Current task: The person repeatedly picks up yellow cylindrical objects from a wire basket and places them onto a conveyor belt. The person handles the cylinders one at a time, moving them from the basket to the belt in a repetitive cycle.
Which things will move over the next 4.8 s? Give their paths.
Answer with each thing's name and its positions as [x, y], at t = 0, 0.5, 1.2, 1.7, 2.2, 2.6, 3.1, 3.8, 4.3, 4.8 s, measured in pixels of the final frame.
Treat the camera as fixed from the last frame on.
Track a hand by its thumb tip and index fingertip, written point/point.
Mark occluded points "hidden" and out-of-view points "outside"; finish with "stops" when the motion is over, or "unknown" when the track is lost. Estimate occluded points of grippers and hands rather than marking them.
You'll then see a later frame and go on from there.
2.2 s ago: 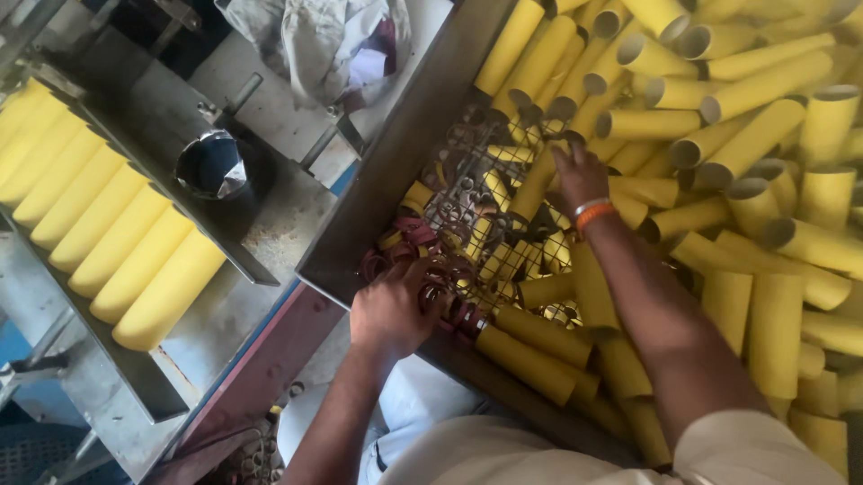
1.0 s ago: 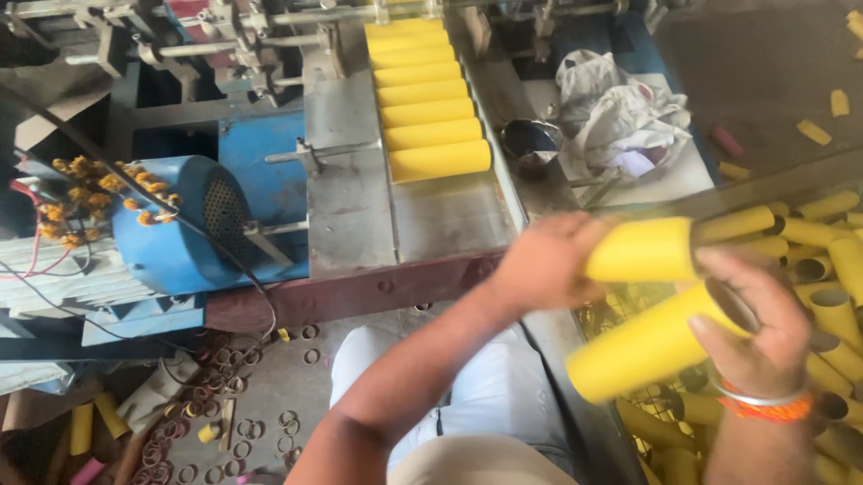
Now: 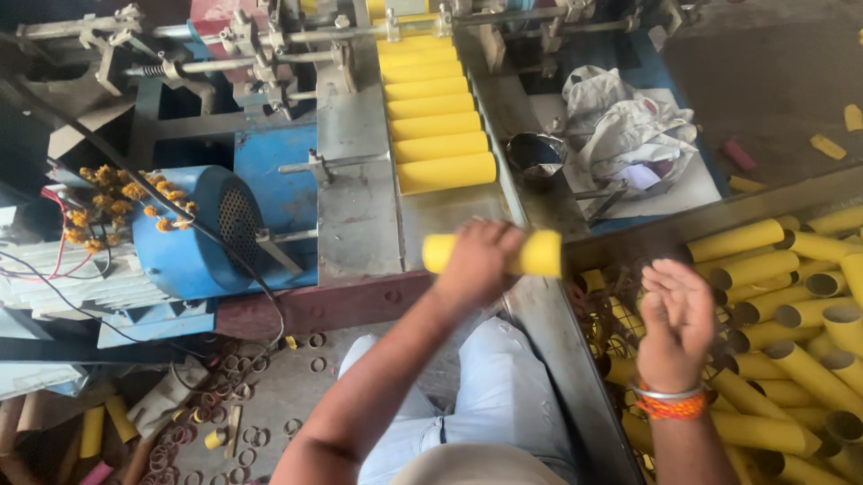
yellow cardboard tube: [492, 253] [460, 177] [460, 177] [460, 177] [460, 177] [460, 177] [460, 177] [460, 177] [460, 177] hidden
yellow cardboard tube: hidden hidden [628, 352] [551, 208] [446, 193] [446, 142] stops
yellow cardboard tube: hidden hidden hidden hidden hidden hidden hidden [686, 260] [461, 173] [450, 136]
yellow cardboard tube: hidden hidden hidden hidden hidden hidden hidden [691, 309] [468, 209] [449, 194]
left hand: [514, 276]/[530, 227] [524, 257]/[536, 226] [606, 343]/[614, 302] [551, 242]/[548, 188] [532, 241]/[537, 201] [625, 315]/[625, 289] [637, 314]/[633, 301] [628, 316]/[624, 270] [477, 238]/[469, 158] [542, 248]/[544, 189]
right hand: [649, 294]/[664, 268] [622, 363]/[644, 340] [637, 372]/[643, 351] [583, 294]/[591, 266] [696, 370]/[700, 361] [624, 339]/[641, 315] [600, 344]/[599, 329] [742, 295]/[742, 275] [511, 180]/[511, 173] [670, 379]/[672, 373]

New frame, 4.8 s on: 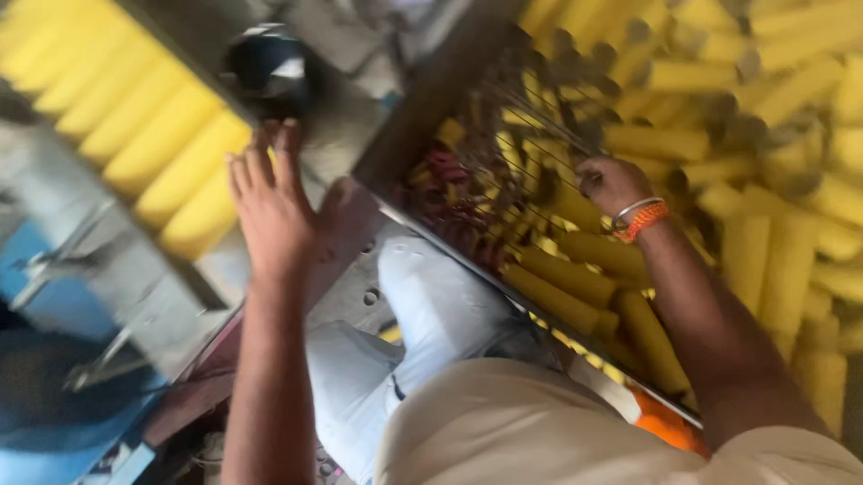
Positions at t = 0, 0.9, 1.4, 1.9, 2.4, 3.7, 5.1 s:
yellow cardboard tube: [216, 209] [150, 154] [150, 154] [150, 154] [150, 154] [150, 154] hidden
yellow cardboard tube: hidden hidden [465, 89] [207, 179] [158, 145] stops
yellow cardboard tube: hidden hidden [537, 116] [261, 189] [137, 150] stops
yellow cardboard tube: hidden hidden hidden hidden hidden [430, 77] [144, 165]
yellow cardboard tube: hidden hidden hidden hidden hidden [468, 140] [182, 197]
left hand: [350, 188]/[293, 128] [471, 192]/[457, 165] [424, 239]/[360, 168] [288, 218]/[206, 163] [378, 193]/[321, 136] [444, 223]/[358, 148] [476, 205]/[456, 175]
right hand: [571, 182]/[572, 172] [514, 247]/[503, 248] [580, 58]/[564, 32] [256, 145]/[255, 138] [566, 189]/[567, 173] [538, 60]/[536, 30] [513, 128]/[523, 135]

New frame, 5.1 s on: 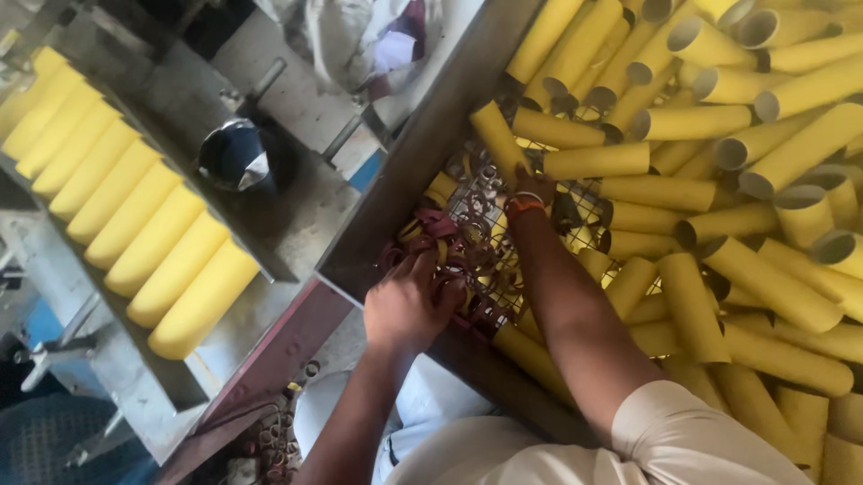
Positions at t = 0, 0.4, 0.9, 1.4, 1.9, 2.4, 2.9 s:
yellow cardboard tube: [503, 145] [585, 122] [523, 185] [211, 309] [215, 305] [165, 289] [165, 289]
yellow cardboard tube: hidden [581, 143] [537, 224] [239, 354] [242, 338] [193, 318] [193, 318]
left hand: [457, 282]/[435, 252] [449, 271]/[432, 251] [437, 306]/[428, 278] [308, 333]/[180, 292] [316, 314]/[226, 267] [469, 298]/[453, 254] [464, 293]/[446, 262]
right hand: [518, 161]/[531, 165] [618, 121]/[656, 106] [585, 167]/[585, 145] [253, 268]/[231, 246] [475, 214]/[472, 204] [543, 245]/[549, 225] [539, 252]/[522, 230]

